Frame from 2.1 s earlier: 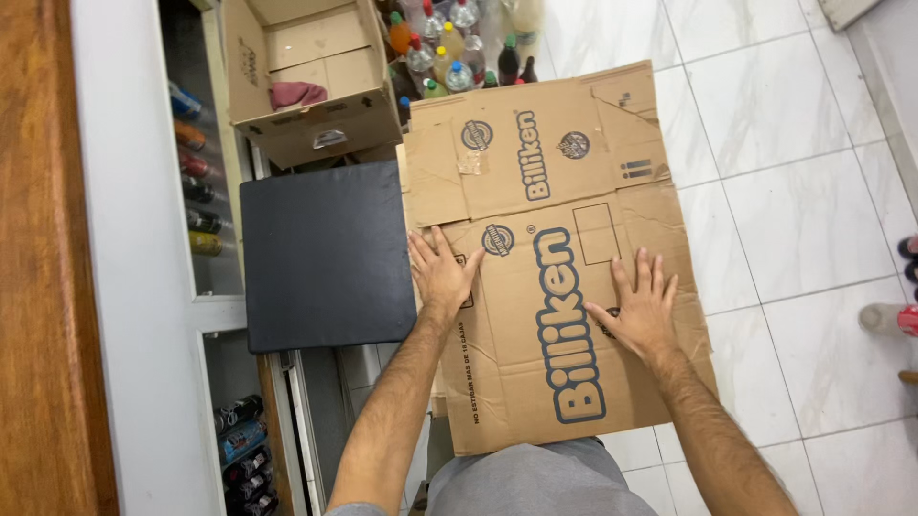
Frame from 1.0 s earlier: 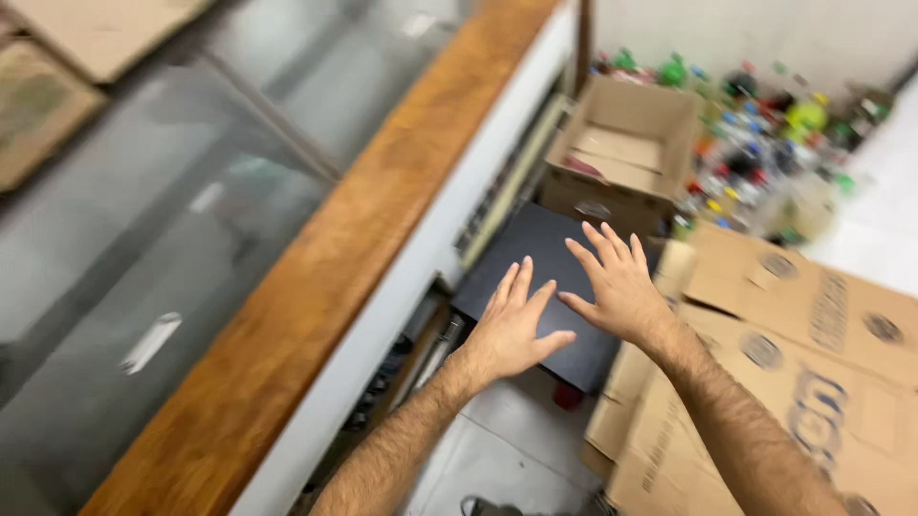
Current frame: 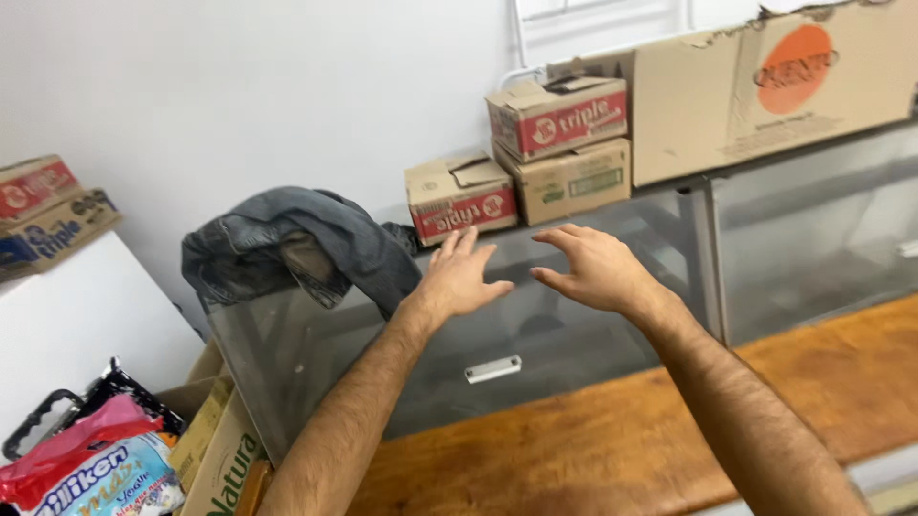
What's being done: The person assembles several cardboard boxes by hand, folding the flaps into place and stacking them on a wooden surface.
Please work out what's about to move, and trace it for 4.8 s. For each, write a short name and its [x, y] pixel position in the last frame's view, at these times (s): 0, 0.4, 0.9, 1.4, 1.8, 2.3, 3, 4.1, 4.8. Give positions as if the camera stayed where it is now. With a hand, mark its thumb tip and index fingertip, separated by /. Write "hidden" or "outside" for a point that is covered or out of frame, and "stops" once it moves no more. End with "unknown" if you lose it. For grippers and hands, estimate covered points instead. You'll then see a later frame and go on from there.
red-striped Triple cardboard box: [460, 198] [460, 198] [455, 196] [443, 183] [434, 182] [425, 229] [530, 341] outside outside
left hand: [513, 287]/[492, 248] [469, 208]/[433, 185] [464, 212]/[428, 175] [467, 242]/[439, 191] [453, 259]/[449, 243] [418, 325]/[416, 333] [546, 452]/[577, 416] outside outside
right hand: [539, 274]/[538, 242] [488, 211]/[488, 192] [470, 193]/[467, 187] [454, 159]/[459, 132] [433, 157]/[408, 120] [455, 133]/[464, 122] [603, 235]/[625, 248] outside outside

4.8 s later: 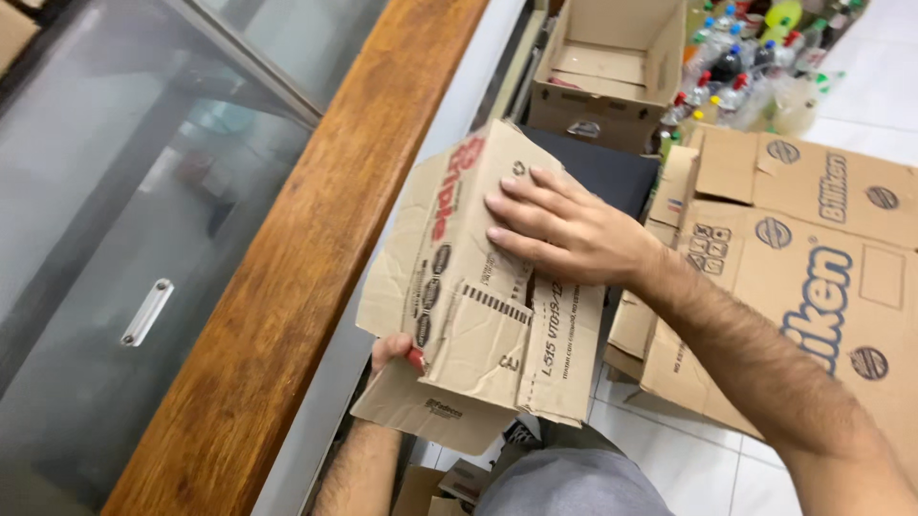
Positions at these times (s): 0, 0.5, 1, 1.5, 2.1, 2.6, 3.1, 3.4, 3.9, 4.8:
red-striped Triple cardboard box: [480, 287] [560, 295] [739, 257] [773, 236] [757, 239] [812, 286] [808, 279] stops
left hand: [412, 333]/[445, 318] [562, 331]/[549, 311] [785, 250]/[782, 236] [840, 139]/[848, 172] [716, 263]/[696, 265] [767, 307]/[735, 304] [794, 301]/[767, 269] [740, 282]/[711, 240] [474, 259]/[442, 209] outside
right hand: [526, 258]/[489, 236] [690, 234]/[675, 227] outside [889, 301]/[904, 266] [837, 318]/[850, 309] [903, 328]/outside [825, 286]/[864, 242] [743, 255]/[762, 196] [476, 234]/[459, 175] outside

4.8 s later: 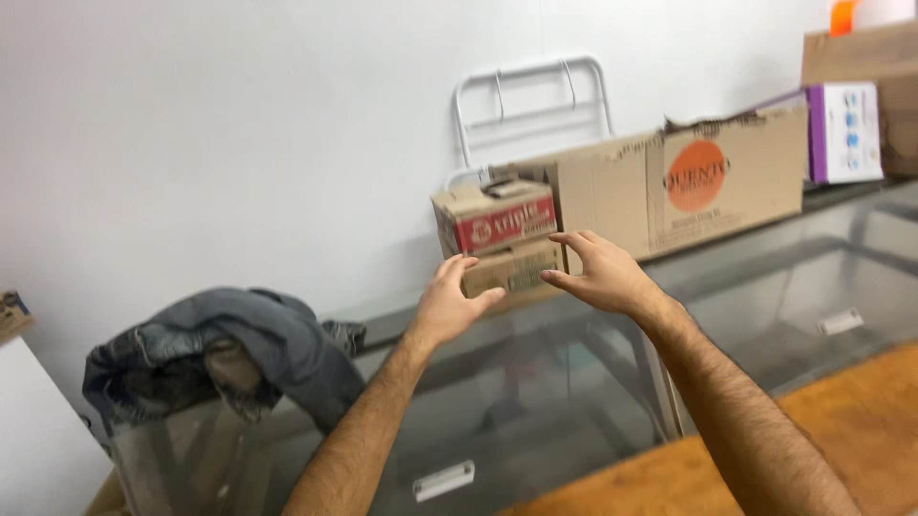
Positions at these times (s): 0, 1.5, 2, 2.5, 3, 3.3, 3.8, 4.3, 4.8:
red-striped Triple cardboard box: [495, 215] [511, 163] [577, 268] [652, 418] outside outside outside outside outside
left hand: [502, 292]/[476, 262] [474, 225]/[434, 188] [571, 308]/[468, 250] [580, 462]/[530, 396] outside outside outside outside outside
right hand: [545, 277]/[552, 238] [560, 190]/[568, 153] [637, 364]/[688, 278] outside/[774, 423] outside outside outside outside outside

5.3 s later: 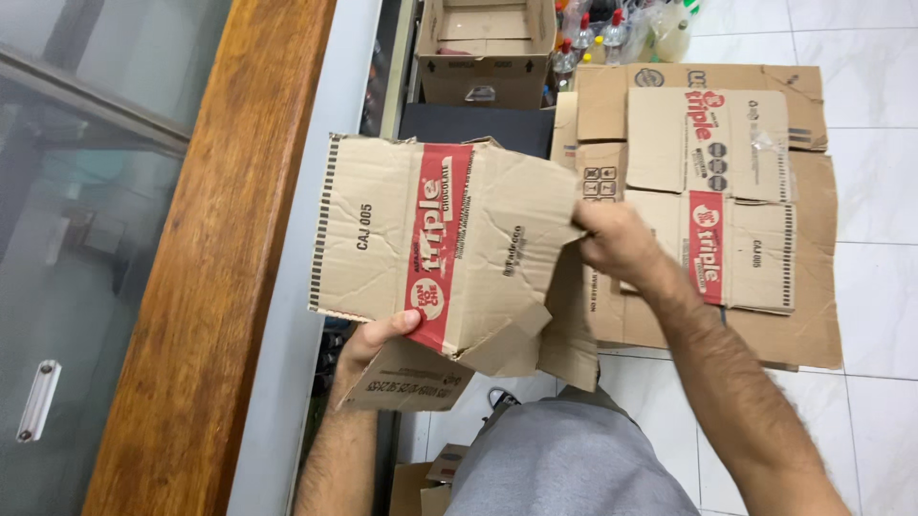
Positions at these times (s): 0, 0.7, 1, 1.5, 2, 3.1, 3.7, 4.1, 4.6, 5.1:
red-striped Triple cardboard box: [448, 265] [664, 161] [699, 168] [711, 197] stops
left hand: [426, 326]/[447, 306] [502, 199]/[507, 144] [624, 230]/[610, 222] [653, 232]/[625, 216] [616, 241]/[595, 212] outside outside outside outside outside
right hand: [571, 235]/[561, 228] [744, 145]/[733, 132] [842, 109]/[810, 104] [764, 173]/[802, 146] [674, 157]/[677, 110] outside outside outside outside outside

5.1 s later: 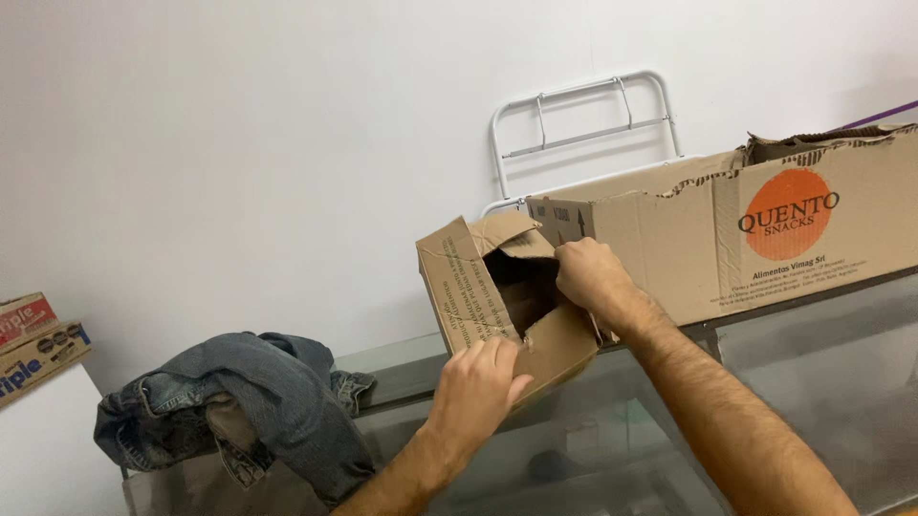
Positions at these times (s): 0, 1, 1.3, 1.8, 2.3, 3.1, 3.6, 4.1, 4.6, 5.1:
green-printed CadaDia cardboard box: [509, 308] outside outside outside outside hidden hidden hidden hidden hidden
left hand: [531, 383]/[513, 358] outside outside outside outside unknown
right hand: [576, 267]/[568, 275] outside outside unknown

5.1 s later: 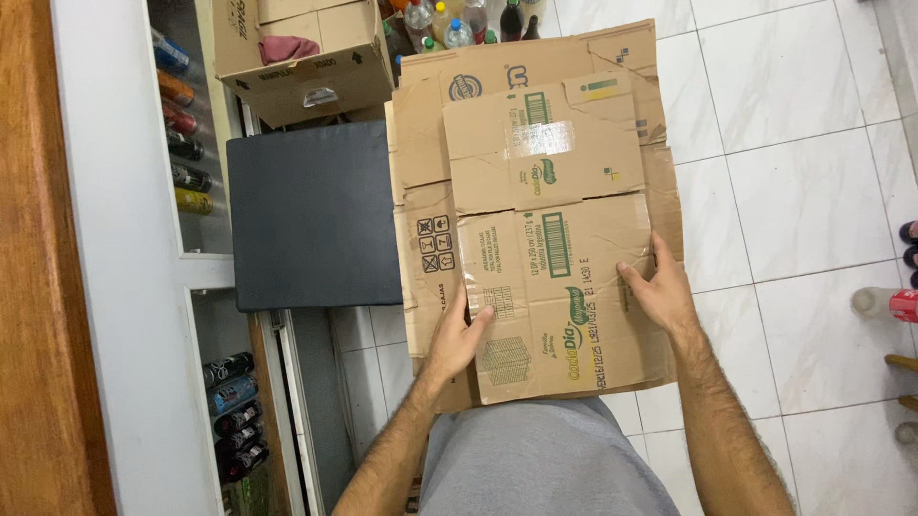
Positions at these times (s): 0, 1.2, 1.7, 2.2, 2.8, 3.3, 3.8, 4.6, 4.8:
green-printed CadaDia cardboard box: [552, 236] [565, 255] [549, 263] [462, 314] [307, 344] [213, 345] [247, 253] [227, 231] [219, 234]
left hand: [497, 309]/[472, 275] [482, 339]/[467, 317] [455, 360]/[449, 337] [386, 407]/[386, 378] [292, 405]/[295, 388] [219, 372]/[216, 358] [230, 319]/[204, 274] [170, 298]/[128, 255] [176, 305]/[101, 262]
right hand: [623, 265]/[651, 232] [652, 285]/[657, 280] [646, 294]/[636, 292] [576, 358]/[551, 343] [349, 407]/[346, 376] [286, 353]/[277, 336] [265, 269]/[272, 244] [325, 202]/[302, 188] [314, 185]/[289, 174]

